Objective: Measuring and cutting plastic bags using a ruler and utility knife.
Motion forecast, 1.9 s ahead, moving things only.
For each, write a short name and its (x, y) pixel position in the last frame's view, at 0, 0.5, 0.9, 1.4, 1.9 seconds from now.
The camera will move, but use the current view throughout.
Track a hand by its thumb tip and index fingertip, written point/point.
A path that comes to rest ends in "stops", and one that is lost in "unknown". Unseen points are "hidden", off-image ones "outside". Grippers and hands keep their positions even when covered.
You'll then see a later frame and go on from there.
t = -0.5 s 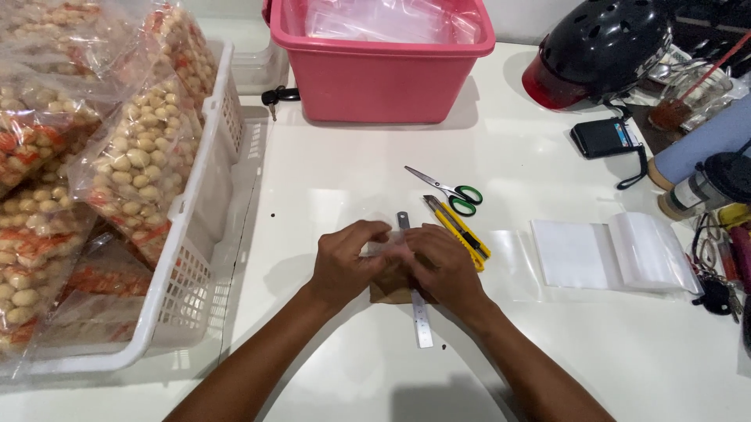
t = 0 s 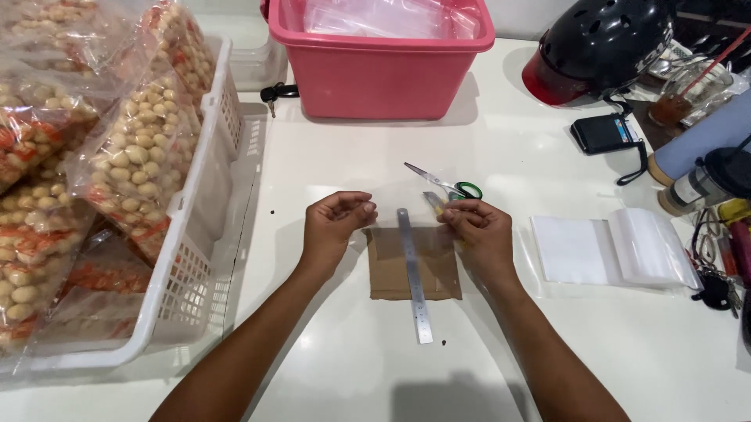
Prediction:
small clear plastic bag: (406, 219) (407, 198) (410, 216) (411, 225) (417, 208)
left hand: (374, 208)/(371, 196) (376, 211)/(378, 206) (372, 206)/(371, 208) (372, 214)/(372, 214) (375, 222)/(383, 202)
right hand: (445, 211)/(446, 207) (447, 209)/(450, 212) (449, 209)/(449, 208) (454, 220)/(453, 218) (477, 201)/(462, 197)

